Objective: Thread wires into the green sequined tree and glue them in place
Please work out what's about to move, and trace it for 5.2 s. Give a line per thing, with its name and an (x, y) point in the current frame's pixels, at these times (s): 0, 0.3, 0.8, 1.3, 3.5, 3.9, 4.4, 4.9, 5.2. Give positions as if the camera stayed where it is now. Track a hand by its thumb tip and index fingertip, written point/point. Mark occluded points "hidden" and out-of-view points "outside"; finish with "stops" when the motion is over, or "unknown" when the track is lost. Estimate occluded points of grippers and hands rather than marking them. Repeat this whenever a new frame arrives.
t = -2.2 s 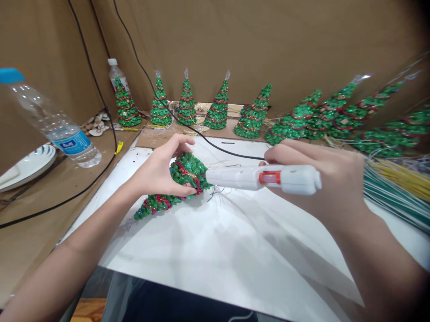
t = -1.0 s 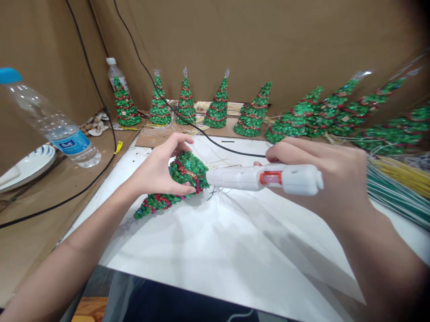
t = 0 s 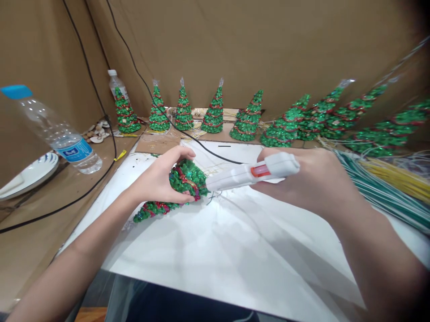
white hot glue gun: (254, 173) (271, 163) (246, 155) (235, 162) stops
single yellow wire: hidden hidden hidden hidden hidden (343, 150) (282, 140) (221, 171) (196, 199)
left hand: (193, 197)/(195, 159) (189, 176)/(188, 153) (168, 146)/(169, 150) (169, 148)/(169, 151) (174, 149)/(173, 152) (173, 149)/(173, 152) (172, 158)/(178, 153) (167, 203)/(187, 158) (167, 208)/(187, 160)
right hand: (255, 172)/(260, 173) (260, 168)/(273, 165) (265, 159)/(261, 153) (255, 165)/(248, 157) (312, 171)/(316, 173) (320, 160)/(316, 159) (304, 143)/(296, 149) (251, 165)/(247, 173) (229, 198)/(222, 208)

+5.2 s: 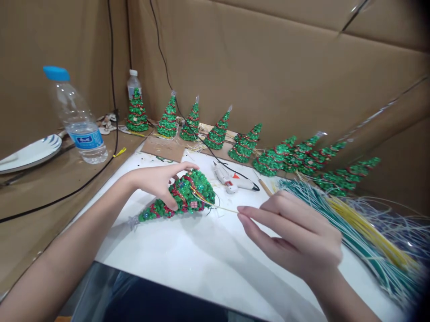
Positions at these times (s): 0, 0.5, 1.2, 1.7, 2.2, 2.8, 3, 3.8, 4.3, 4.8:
green sequined Christmas tree: (181, 197) (180, 198) (176, 198) stops
single yellow wire: (215, 206) (216, 208) (191, 199) (191, 200) (192, 199) hidden hidden hidden (184, 202) (175, 234)
right hand: (243, 209)/(242, 215) (243, 207)/(243, 212) (202, 199)/(198, 197) (203, 200)/(203, 207) (201, 197)/(200, 206) (198, 198)/(203, 209) (198, 198)/(204, 210) (199, 203)/(189, 202) (192, 214)/(182, 221) (190, 206)/(181, 205)

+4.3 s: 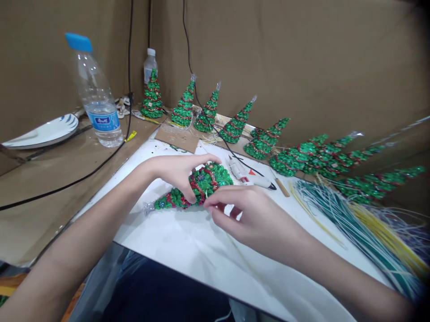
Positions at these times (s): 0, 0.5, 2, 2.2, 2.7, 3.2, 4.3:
green sequined Christmas tree: (193, 190) (193, 189) (203, 190) (203, 190) (202, 189) (201, 190) (218, 190)
single yellow wire: (207, 194) (196, 226) (177, 215) (200, 220) (230, 172) (239, 172) (247, 175)
left hand: (193, 202)/(221, 163) (193, 203)/(222, 165) (196, 202)/(226, 166) (197, 202)/(225, 166) (198, 200)/(222, 163) (196, 199)/(219, 161) (211, 187)/(208, 196)
right hand: (216, 208)/(203, 214) (212, 199)/(202, 197) (225, 192)/(226, 186) (223, 184)/(221, 182) (234, 165)/(238, 167) (255, 167)/(256, 170) (228, 176)/(228, 177)

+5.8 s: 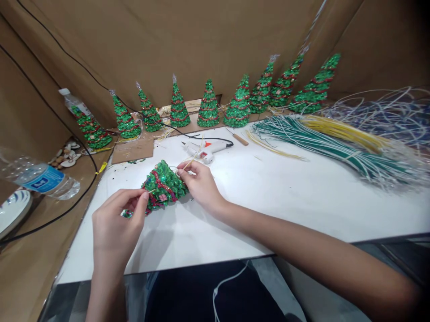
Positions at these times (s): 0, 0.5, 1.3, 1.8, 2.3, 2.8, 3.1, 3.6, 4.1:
left hand: (147, 194)/(147, 196) (153, 191)/(153, 195) (150, 190)/(149, 190) (155, 191)/(154, 174) (156, 194)/(154, 176) (158, 193)/(155, 177) (158, 194)/(156, 177) (159, 196)/(155, 176) (160, 198)/(155, 177)

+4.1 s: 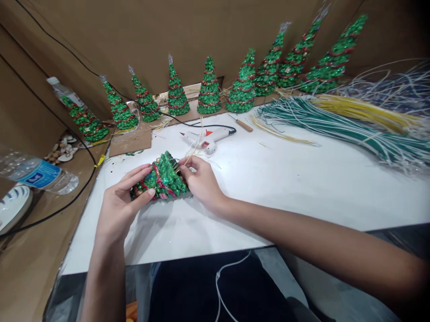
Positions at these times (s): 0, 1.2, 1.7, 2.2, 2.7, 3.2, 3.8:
white hot glue gun: (204, 138) (202, 140) (202, 141) (232, 106) (235, 117) (225, 127) (226, 129)
single yellow wire: (191, 155) (178, 153) stops
left hand: (157, 190)/(152, 168) (157, 186)/(152, 171) (162, 186)/(149, 177) (162, 185)/(148, 177) (162, 183)/(148, 174) stops
right hand: (181, 166)/(179, 166) (213, 137)/(201, 134) (218, 139)/(204, 137) (239, 114)/(234, 106) (230, 130)/(226, 120) (228, 138)/(221, 126) (229, 139)/(222, 129)

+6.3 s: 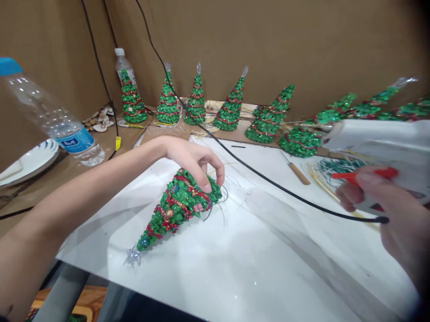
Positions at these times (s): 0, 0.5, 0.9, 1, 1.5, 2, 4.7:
white hot glue gun: hidden hidden hidden (278, 262) (251, 255) (250, 260) (267, 209)
left hand: (204, 199)/(217, 189) (205, 195)/(212, 185) (206, 189)/(205, 179) (206, 189)/(205, 179) (207, 187)/(203, 179) (206, 188)/(200, 176) (205, 189)/(199, 173)

